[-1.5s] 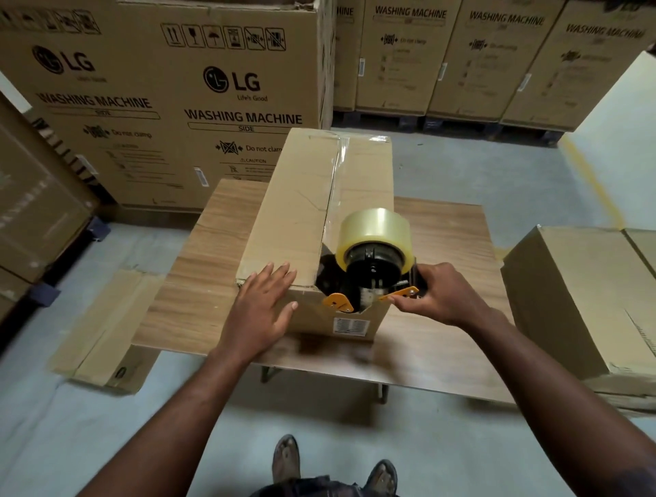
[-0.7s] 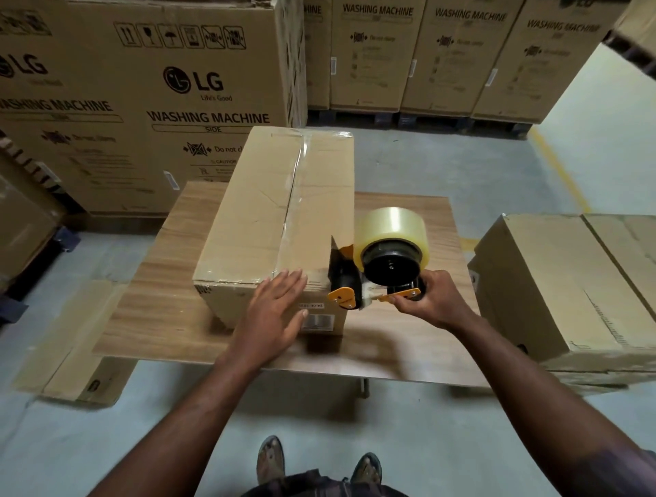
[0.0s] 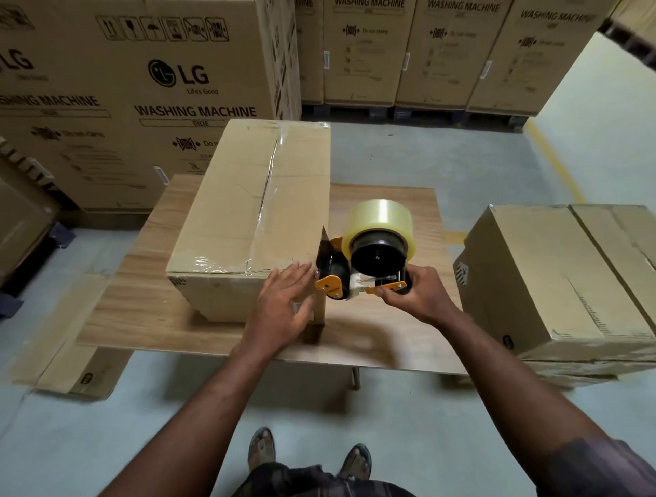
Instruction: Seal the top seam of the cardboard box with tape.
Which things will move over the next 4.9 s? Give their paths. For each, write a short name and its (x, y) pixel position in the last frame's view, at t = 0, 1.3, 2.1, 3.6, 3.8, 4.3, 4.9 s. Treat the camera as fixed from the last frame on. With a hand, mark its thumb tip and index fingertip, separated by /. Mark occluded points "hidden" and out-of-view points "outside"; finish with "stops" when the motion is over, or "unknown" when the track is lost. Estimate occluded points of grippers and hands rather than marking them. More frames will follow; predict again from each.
orange and black tape dispenser: (371, 258) (364, 311) (403, 280) (395, 276) stops
left hand: (313, 297)/(310, 267) (317, 287)/(312, 270) (329, 285)/(309, 271) (284, 277)/(286, 266) (269, 275)/(271, 268) (227, 282)/(234, 264) (185, 280)/(188, 263)
right hand: (379, 290)/(387, 283) (387, 336)/(407, 341) (390, 276)/(380, 298) (299, 283)/(297, 267) (296, 279)/(295, 272) (265, 278)/(277, 271) (241, 285)/(246, 271)

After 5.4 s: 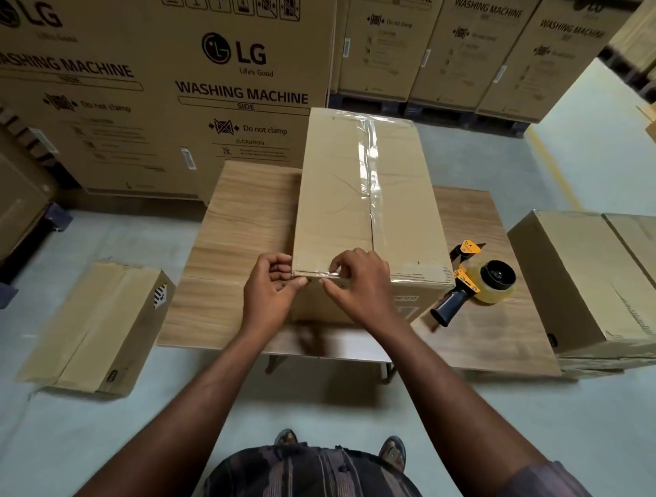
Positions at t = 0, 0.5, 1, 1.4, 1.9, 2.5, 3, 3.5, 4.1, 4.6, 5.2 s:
brown cardboard box: (369, 210) (369, 210) (369, 210) (369, 210) (369, 210) (371, 209) (370, 208) (368, 204) (388, 205) (442, 261) (598, 312)
left hand: (304, 282)/(289, 260) (301, 291)/(283, 268) (304, 302)/(283, 257) (316, 298)/(313, 249) (325, 269)/(294, 235) (314, 223)/(302, 205) (329, 171)/(310, 168) (331, 166)/(319, 160) (347, 151)/(335, 142) (390, 205)/(379, 192) (560, 256)/(543, 236)
right hand: (321, 279)/(333, 272) (297, 278)/(310, 266) (322, 280)/(326, 264) (384, 290)/(401, 253) (439, 255)/(473, 245) (416, 232)/(437, 231) (408, 177)/(425, 179) (409, 173)/(424, 171) (434, 162)/(445, 161) (504, 209)/(509, 201) outside/(655, 238)

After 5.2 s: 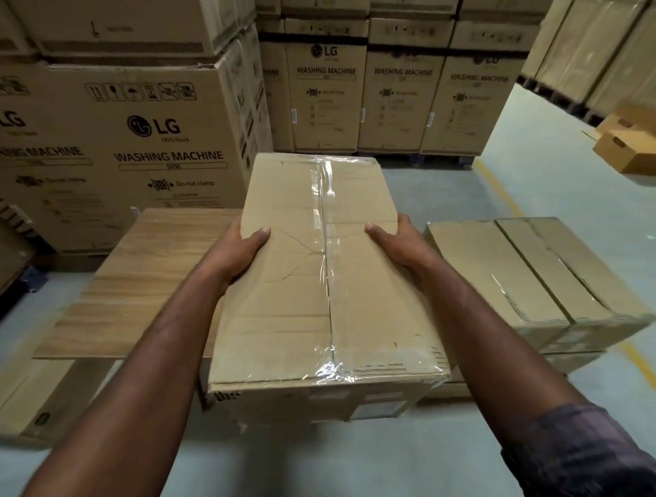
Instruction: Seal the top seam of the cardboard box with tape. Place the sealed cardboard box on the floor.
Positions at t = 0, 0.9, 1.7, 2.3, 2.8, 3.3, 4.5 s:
brown cardboard box: (327, 273) (513, 247) (517, 225) (533, 227) (540, 226) (544, 228) hidden
left hand: (268, 227)/(264, 216) (468, 216)/(441, 209) (479, 215)/(452, 208) (494, 217)/(467, 211) (503, 222)/(475, 215) (499, 250)/(472, 238) (105, 387)/(82, 381)
right hand: (368, 221)/(390, 213) (535, 212)/(540, 211) (531, 210)/(536, 210) (546, 212)/(552, 211) (558, 218)/(564, 218) (528, 238)/(527, 231) (132, 373)/(144, 350)

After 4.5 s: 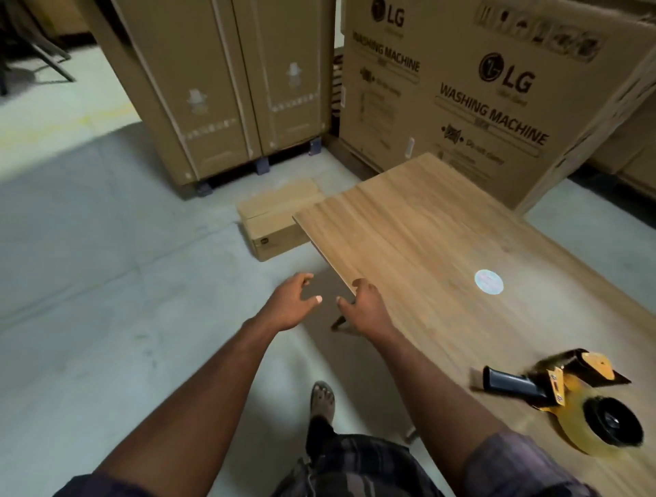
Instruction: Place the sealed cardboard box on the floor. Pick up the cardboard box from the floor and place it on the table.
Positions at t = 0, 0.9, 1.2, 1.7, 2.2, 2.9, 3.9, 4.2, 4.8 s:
brown cardboard box: (279, 217) (279, 217) (279, 217) (279, 217) (279, 217) (291, 215) (286, 160) (278, 127) (264, 118)
left hand: (321, 297)/(311, 275) (200, 171)/(204, 166) (206, 154)/(210, 150) (230, 135)/(234, 134) (266, 163)/(270, 161) (281, 199)/(281, 192) (275, 134)/(277, 132) (265, 96)/(268, 95) (242, 74)/(252, 79)
right hand: (338, 299)/(355, 287) (238, 179)/(257, 180) (231, 161)/(249, 168) (262, 142)/(275, 154) (291, 174)/(298, 187) (294, 209)/(303, 223) (299, 143)/(311, 160) (297, 109)/(314, 126) (287, 96)/(313, 121)

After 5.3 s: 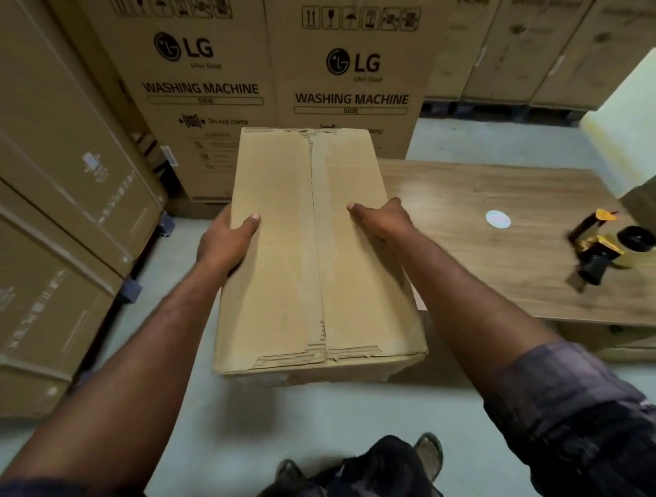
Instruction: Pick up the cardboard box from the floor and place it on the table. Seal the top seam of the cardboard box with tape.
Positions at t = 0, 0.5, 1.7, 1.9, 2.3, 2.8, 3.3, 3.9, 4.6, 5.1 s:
brown cardboard box: (316, 251) (478, 241) (516, 205) (528, 202) (538, 197) (508, 172) (492, 172) (503, 183) stops
left hand: (255, 212)/(244, 205) (436, 203)/(413, 197) (478, 175)/(455, 165) (512, 198)/(488, 180) (546, 238)/(518, 219) (479, 180)/(464, 170) (552, 209)/(495, 177) (519, 230)/(484, 182) (492, 224)/(475, 170) (491, 214)/(481, 166)
right hand: (351, 201)/(382, 205) (521, 200)/(533, 203) (555, 186)/(560, 170) (566, 210)/(560, 188) (582, 230)/(572, 208) (505, 208)/(505, 193) (544, 168)/(539, 153) (533, 192)/(546, 177) (587, 179)/(621, 177) (599, 186)/(639, 187)

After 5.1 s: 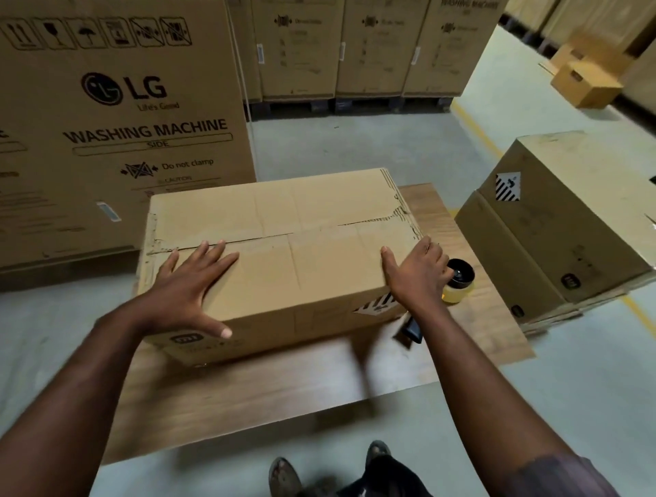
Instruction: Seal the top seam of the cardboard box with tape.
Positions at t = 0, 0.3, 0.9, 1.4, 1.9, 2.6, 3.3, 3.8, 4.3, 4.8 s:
orange and black tape dispenser: (451, 286) (451, 286) (453, 274) (455, 275) (495, 192) (344, 178) (176, 204) (177, 216) (173, 218) (245, 212)
left hand: (234, 332)/(236, 249) (279, 321)/(266, 247) (456, 310)/(443, 291) (456, 294)/(445, 294) (453, 213)/(460, 223) (269, 214)/(305, 221) (115, 245)/(124, 248) (160, 264)/(170, 270) (153, 248)/(147, 235) (145, 246)/(144, 230)
right hand: (387, 246)/(431, 237) (397, 252)/(429, 245) (442, 304)/(443, 306) (440, 280)/(432, 288) (482, 207)/(469, 227) (351, 215)/(357, 221) (197, 220)/(215, 216) (203, 232)/(222, 224) (200, 232)/(226, 226) (271, 228)/(291, 221)

